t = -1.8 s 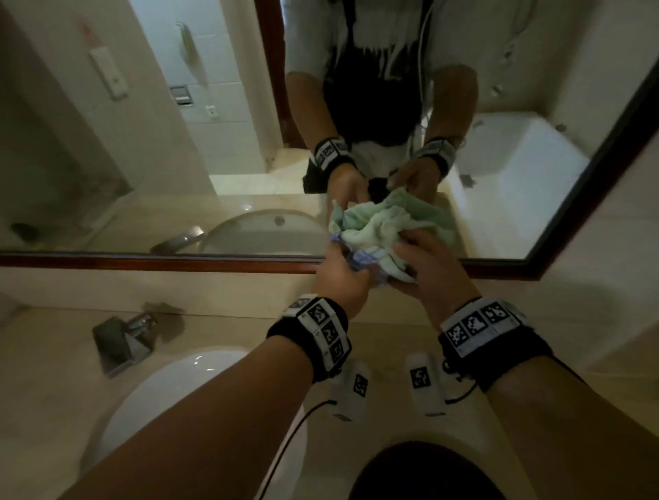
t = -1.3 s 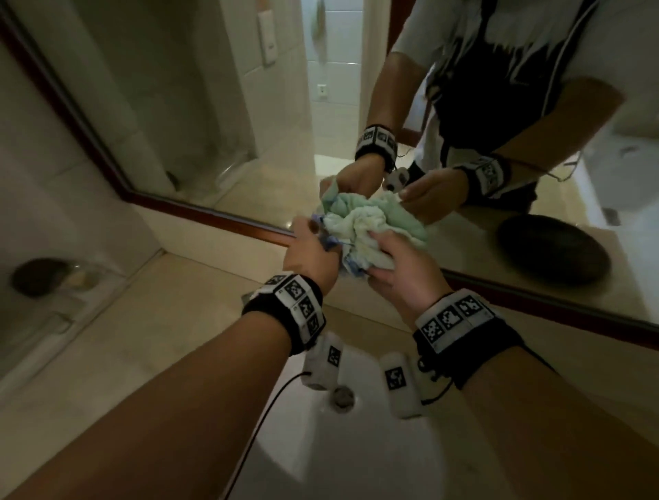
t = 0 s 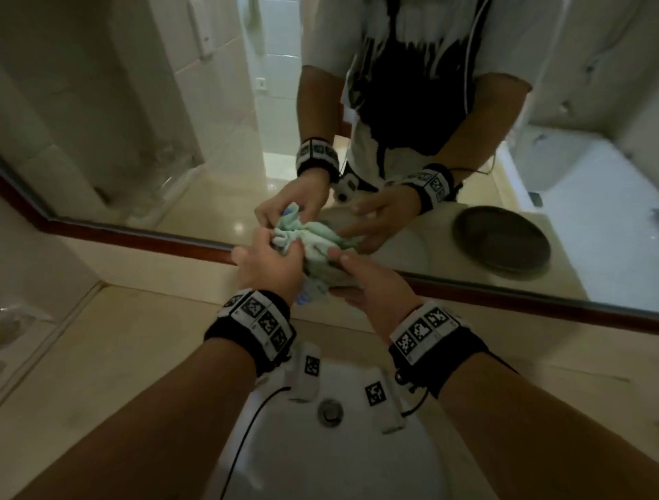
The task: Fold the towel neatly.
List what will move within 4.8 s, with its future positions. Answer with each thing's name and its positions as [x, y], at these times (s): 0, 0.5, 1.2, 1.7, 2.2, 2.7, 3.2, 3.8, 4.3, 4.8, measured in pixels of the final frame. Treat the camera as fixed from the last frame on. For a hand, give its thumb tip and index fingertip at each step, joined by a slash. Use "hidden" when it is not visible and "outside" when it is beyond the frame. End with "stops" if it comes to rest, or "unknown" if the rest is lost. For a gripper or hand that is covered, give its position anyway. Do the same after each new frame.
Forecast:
light green towel with blue trim: [314, 256] [551, 315] outside outside [439, 272] [183, 247] [226, 307] [517, 314] [631, 363] [498, 353]
left hand: [297, 239]/[281, 242] [539, 297]/[517, 304] outside outside [423, 288]/[416, 277] [176, 255]/[156, 250] [169, 287]/[154, 271] [476, 295]/[459, 290] [621, 348]/[586, 328] [473, 267]/[472, 262]
right hand: [335, 253]/[323, 253] [574, 312]/[563, 301] outside outside [460, 279]/[450, 246] [171, 261]/[192, 230] [292, 268]/[288, 257] [597, 331]/[583, 304] outside [551, 292]/[501, 302]

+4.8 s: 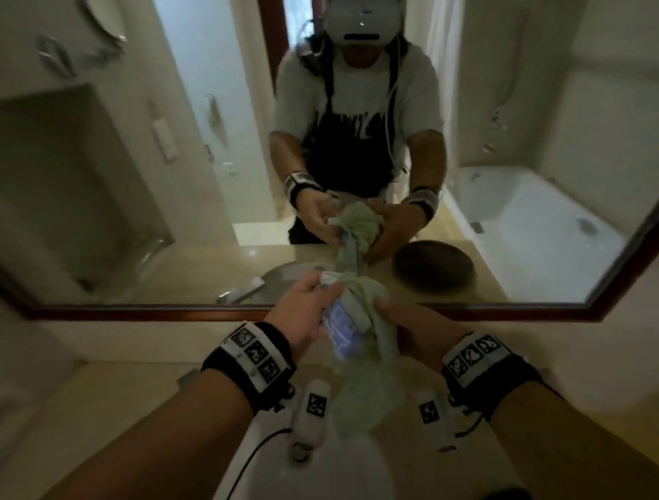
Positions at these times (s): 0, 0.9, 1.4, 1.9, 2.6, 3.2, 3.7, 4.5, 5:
light green towel with blue trim: [362, 345] [125, 337] [93, 312] [61, 305] [62, 316] [22, 308] [65, 309] [53, 306] [34, 305]
left hand: [341, 287]/[346, 284] [113, 346]/[119, 322] [57, 321]/[85, 326] [22, 324]/[55, 326] [47, 306]/[68, 317] outside/[14, 310] [47, 304]/[60, 318] [17, 314]/[36, 303] [9, 325]/[10, 308]
right hand: [370, 293]/[359, 308] [135, 316]/[132, 320] [52, 318]/[57, 331] [9, 322]/[12, 329] [50, 309]/[51, 310] outside/[0, 316] [48, 320]/[45, 306] [54, 325]/[59, 316] [32, 330]/[36, 314]

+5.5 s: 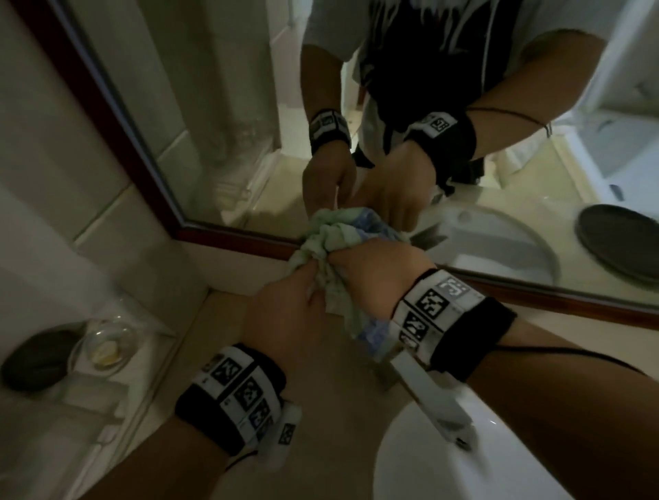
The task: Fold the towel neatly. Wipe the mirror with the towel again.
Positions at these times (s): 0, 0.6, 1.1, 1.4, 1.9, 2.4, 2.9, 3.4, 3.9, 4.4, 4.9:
light green towel with blue trim: [338, 270] outside outside outside outside hidden hidden hidden hidden hidden hidden
left hand: [322, 286]/[319, 259] outside outside outside outside unknown
right hand: [347, 273]/[338, 265] outside outside outside outside unknown

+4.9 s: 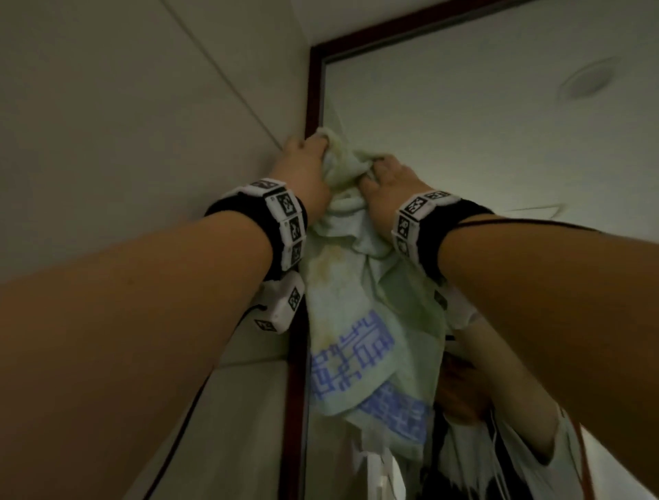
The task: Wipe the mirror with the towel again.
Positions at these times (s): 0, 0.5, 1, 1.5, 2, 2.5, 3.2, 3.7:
light green towel with blue trim: [360, 299] [368, 313] [370, 318] [374, 319] [368, 317] [363, 379] outside outside
left hand: [330, 183]/[327, 145] [344, 208]/[343, 188] [352, 215]/[353, 188] [362, 212]/[349, 178] [356, 205]/[345, 164] [348, 255]/[337, 219] [330, 437]/[329, 389] outside/[335, 483]
right hand: [366, 197]/[362, 167] [372, 204]/[367, 176] [359, 202]/[366, 182] [366, 205]/[366, 165] [350, 194]/[349, 163] [346, 255]/[348, 222] [346, 463]/[347, 402] outside/[347, 479]

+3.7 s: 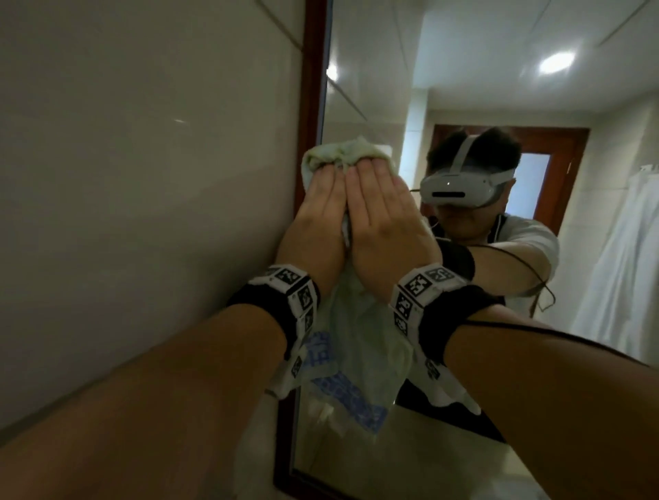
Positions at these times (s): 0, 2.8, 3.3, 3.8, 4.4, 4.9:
light green towel with blue trim: [352, 304] hidden hidden outside outside outside

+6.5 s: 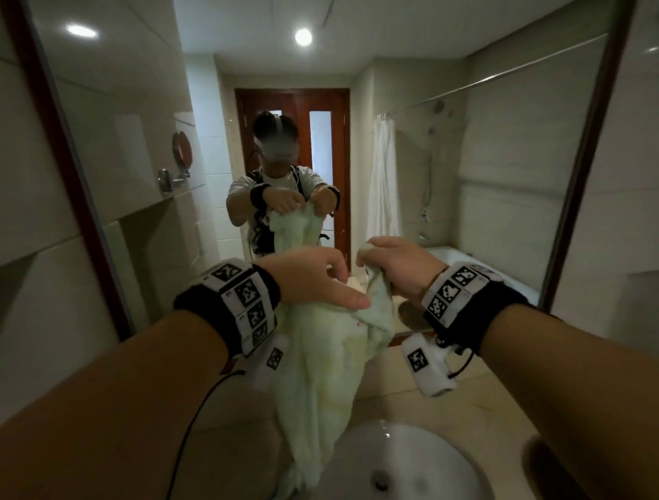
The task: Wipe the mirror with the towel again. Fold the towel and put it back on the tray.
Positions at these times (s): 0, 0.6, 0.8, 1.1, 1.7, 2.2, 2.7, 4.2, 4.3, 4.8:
light green towel with blue trim: [324, 361] [627, 379] [601, 386] [649, 385] [553, 371] [467, 387] [454, 327] hidden hidden hidden
left hand: [368, 300]/[346, 285] [575, 251]/[579, 258] [609, 239]/[622, 242] [649, 246]/[648, 220] [519, 226]/[508, 239] [473, 236]/[467, 250] [453, 190]/[432, 207] unknown
right hand: [358, 258]/[356, 265] [599, 244]/[579, 227] [618, 278]/[608, 281] [651, 232]/[646, 253] [521, 243]/[527, 251] [449, 280]/[457, 280] [472, 291]/[476, 302] unknown

